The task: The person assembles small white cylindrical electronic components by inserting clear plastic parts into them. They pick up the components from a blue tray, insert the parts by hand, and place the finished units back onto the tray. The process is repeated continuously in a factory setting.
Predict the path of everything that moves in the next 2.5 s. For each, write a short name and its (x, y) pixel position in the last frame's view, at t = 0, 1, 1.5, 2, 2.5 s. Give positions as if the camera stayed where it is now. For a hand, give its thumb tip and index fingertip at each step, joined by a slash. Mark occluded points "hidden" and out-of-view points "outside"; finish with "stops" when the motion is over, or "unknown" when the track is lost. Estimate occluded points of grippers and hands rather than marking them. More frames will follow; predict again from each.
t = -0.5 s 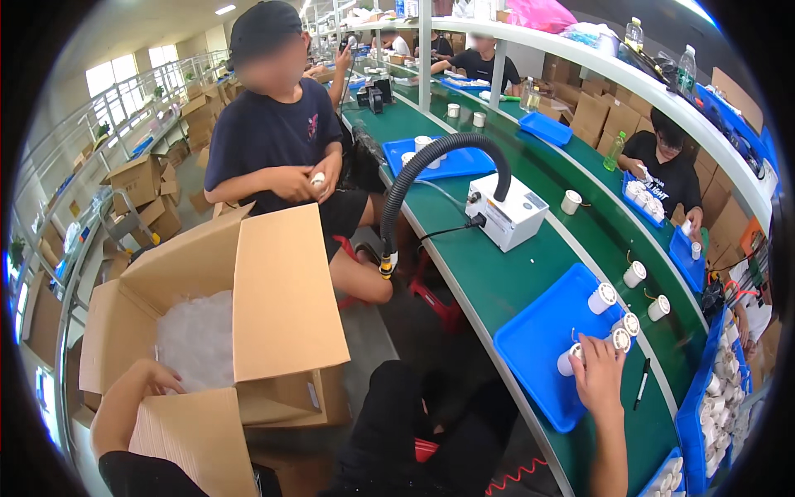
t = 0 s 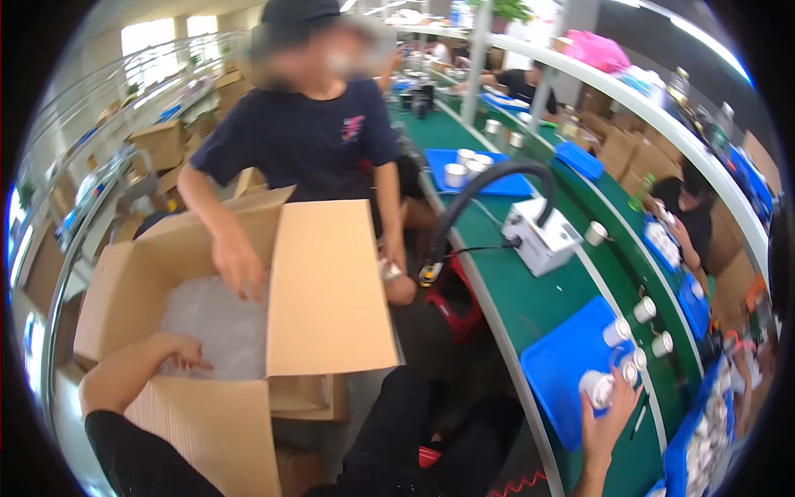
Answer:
white cylindrical component: (598, 389) (449, 364) (421, 325) (404, 298) (411, 298)
clear plastic part: hidden (167, 365) (141, 325) (229, 415) (320, 469)
left hand: (211, 373)/(190, 367) (164, 325)/(168, 342) (151, 315)/(150, 317) outside (298, 448)/(331, 453)
right hand: (590, 400)/(616, 371) (463, 357)/(448, 359) (438, 319)/(421, 315) (419, 290)/(403, 290) (413, 294)/(413, 286)

